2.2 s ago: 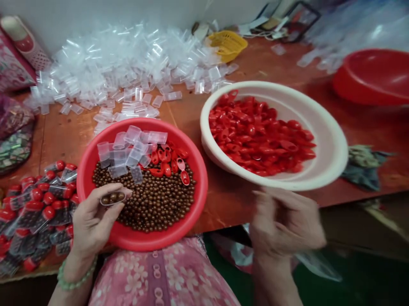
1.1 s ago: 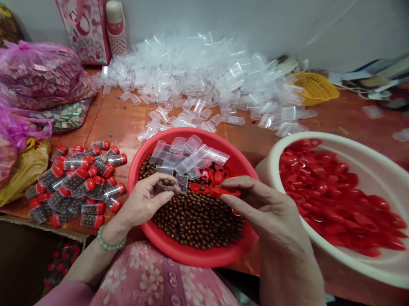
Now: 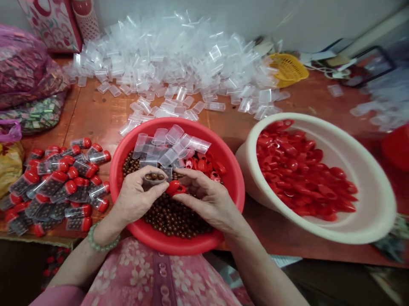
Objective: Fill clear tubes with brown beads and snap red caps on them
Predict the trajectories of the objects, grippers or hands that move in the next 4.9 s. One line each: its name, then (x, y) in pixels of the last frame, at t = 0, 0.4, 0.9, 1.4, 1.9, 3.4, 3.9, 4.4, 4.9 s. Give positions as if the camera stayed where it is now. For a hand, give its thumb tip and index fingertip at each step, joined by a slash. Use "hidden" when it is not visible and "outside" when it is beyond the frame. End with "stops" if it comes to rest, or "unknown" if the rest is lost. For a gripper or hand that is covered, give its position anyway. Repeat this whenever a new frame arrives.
clear plastic tube with brown beads: (153, 179) (153, 180) (147, 178) (145, 178) (155, 177) (151, 178) (152, 178) (150, 180) (144, 179)
red plastic cap: (176, 188) (171, 190) (167, 188) (173, 181) (185, 159) (162, 165) (153, 166) (151, 168) (143, 168)
left hand: (169, 183)/(167, 180) (171, 187)/(167, 181) (164, 184)/(162, 179) (161, 183)/(162, 179) (164, 195)/(169, 171) (159, 184)/(163, 176) (159, 185)/(164, 177) (160, 184)/(161, 179) (152, 177)/(162, 173)
right hand: (174, 196)/(172, 174) (169, 198)/(164, 177) (166, 197)/(158, 174) (174, 186)/(178, 176) (183, 162)/(195, 156) (164, 170)/(165, 164) (156, 167)/(158, 161) (156, 170)/(150, 166) (141, 188)/(139, 157)

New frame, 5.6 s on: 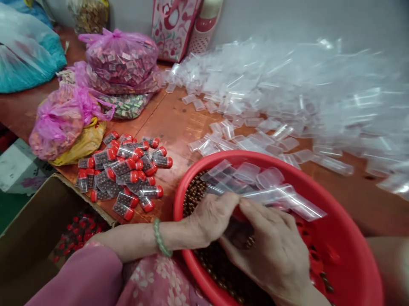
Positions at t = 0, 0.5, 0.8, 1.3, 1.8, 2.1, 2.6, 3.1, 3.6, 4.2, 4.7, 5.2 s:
clear plastic tube with brown beads: (235, 228) (199, 228) (160, 182) hidden hidden hidden hidden hidden hidden hidden hidden hidden
red plastic cap: (239, 212) (191, 191) (172, 182) hidden hidden hidden hidden hidden hidden hidden hidden hidden
clear plastic tube with brown beads: hidden hidden hidden (235, 167) (250, 176) (247, 190) (255, 225) (246, 224) (227, 220) hidden hidden (242, 240)
clear plastic tube with brown beads: hidden hidden hidden (265, 201) (309, 198) (313, 207) (325, 248) (294, 245) (285, 244) hidden hidden (299, 262)
right hand: (216, 223)/(244, 198) (202, 225)/(202, 207) (219, 217)/(216, 205) (249, 200)/(246, 204) (250, 208)/(259, 184) (251, 214)/(260, 197) (254, 242)/(247, 225) (247, 245)/(248, 236) (259, 244)/(250, 229) (265, 255)/(255, 262) (257, 257)/(246, 250) (264, 263)/(253, 249)

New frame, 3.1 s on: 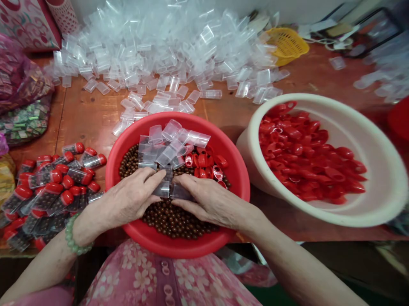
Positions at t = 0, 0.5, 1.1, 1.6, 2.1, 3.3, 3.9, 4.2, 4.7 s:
clear plastic tube with brown beads: (162, 189) (156, 191) hidden hidden (164, 203) (154, 194) (145, 176) (142, 177) (145, 173)
clear plastic tube with brown beads: (180, 190) (180, 190) hidden hidden (186, 198) (176, 200) stops
red plastic cap: hidden hidden hidden hidden hidden (199, 163) (175, 180) (168, 184) (165, 179)
left hand: (159, 196)/(167, 179) (154, 196)/(159, 191) (151, 194)/(154, 201) (154, 204)/(157, 205) (173, 214)/(184, 196) (177, 215)/(163, 201) (165, 176)/(158, 170) (161, 174)/(155, 172) (165, 172)/(159, 171)
right hand: (175, 201)/(175, 192) (184, 192)/(176, 185) (191, 196)/(190, 205) (188, 202)/(180, 202) (191, 204)/(182, 199) (206, 169)/(201, 163) (179, 187)/(176, 177) (173, 191)/(164, 182) (173, 186)/(163, 173)

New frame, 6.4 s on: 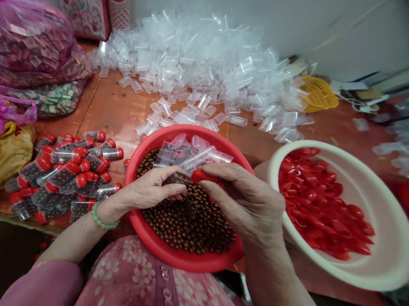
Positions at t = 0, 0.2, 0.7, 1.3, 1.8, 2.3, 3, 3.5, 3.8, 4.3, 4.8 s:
clear plastic tube with brown beads: (177, 181) (173, 177) (176, 184) (169, 182) (175, 189) hidden hidden hidden hidden (125, 179) (125, 179)
clear plastic tube with brown beads: (190, 211) (190, 211) hidden hidden hidden (194, 209) (176, 199) (180, 195) (182, 194) (182, 198) (186, 199)
red plastic cap: (203, 177) (211, 176) (184, 175) (176, 172) (180, 173) hidden hidden hidden hidden (108, 176) (108, 176)
red plastic cap: hidden hidden hidden hidden hidden hidden hidden hidden (207, 172) (228, 173) (217, 188)
red plastic cap: hidden hidden hidden hidden hidden hidden hidden hidden hidden (219, 194) (207, 209)
left hand: (189, 188)/(195, 184) (188, 185)/(192, 179) (192, 197)/(192, 194) (188, 190)/(180, 196) unknown
right hand: (200, 184)/(200, 170) (210, 183)/(211, 169) (186, 179)/(190, 172) (166, 191)/(176, 162) (168, 190)/(173, 166) (202, 205)/(199, 190) (187, 212)/(184, 197) (211, 181)/(210, 172) (203, 176)/(204, 169) (219, 196)/(230, 163) (209, 200)/(223, 181)

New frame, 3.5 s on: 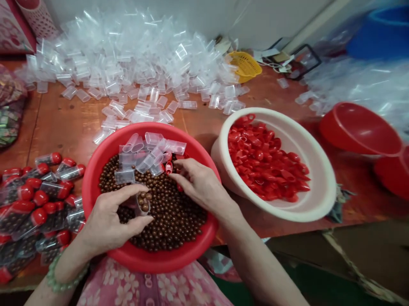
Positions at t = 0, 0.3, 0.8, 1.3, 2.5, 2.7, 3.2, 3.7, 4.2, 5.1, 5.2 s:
clear plastic tube with brown beads: (142, 203) (143, 202) (142, 206) (147, 205) (135, 194) (136, 193) (134, 197) (134, 201) (147, 182) (153, 193) (156, 197)
red plastic cap: hidden (168, 168) (173, 170) (165, 188) (152, 199) (155, 199) (152, 199) (152, 203) (208, 181) (184, 199) (172, 203)
red plastic cap: hidden hidden (171, 192) (161, 212) (145, 219) (145, 219) (148, 215) (149, 221) (162, 189) (168, 199) (168, 198)
left hand: (149, 215)/(150, 189) (147, 214)/(150, 187) (147, 218)/(149, 189) (161, 217)/(153, 200) (150, 201)/(140, 192) (150, 201)/(140, 193) (145, 203)/(141, 187) (142, 209)/(139, 201) (161, 191)/(156, 184) (169, 207)/(160, 199) (169, 209)/(161, 201)
right hand: (169, 177)/(168, 169) (165, 173)/(165, 166) (169, 196)/(174, 158) (159, 204)/(170, 179) (151, 208)/(149, 199) (153, 207)/(152, 197) (152, 209)/(148, 200) (153, 210)/(151, 200) (207, 184)/(210, 174) (181, 206)/(183, 195) (175, 211)/(170, 201)

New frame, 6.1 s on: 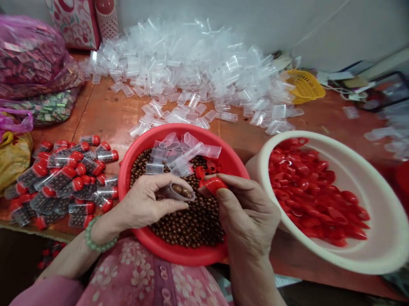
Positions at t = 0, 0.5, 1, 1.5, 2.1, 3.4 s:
clear plastic tube with brown beads: (177, 191) (166, 188) (163, 184) (164, 186) (159, 180) (154, 184)
red plastic cap: (215, 186) (178, 180) (182, 178) (178, 179) (179, 178) (157, 173)
left hand: (187, 201)/(189, 193) (177, 199)/(180, 193) (174, 194)/(174, 190) (173, 194)/(176, 188) (171, 190)/(172, 184) (166, 187)/(165, 189)
right hand: (215, 188)/(219, 176) (181, 184)/(177, 173) (185, 182)/(179, 173) (181, 184)/(174, 176) (182, 183)/(176, 173) (151, 193)/(156, 164)

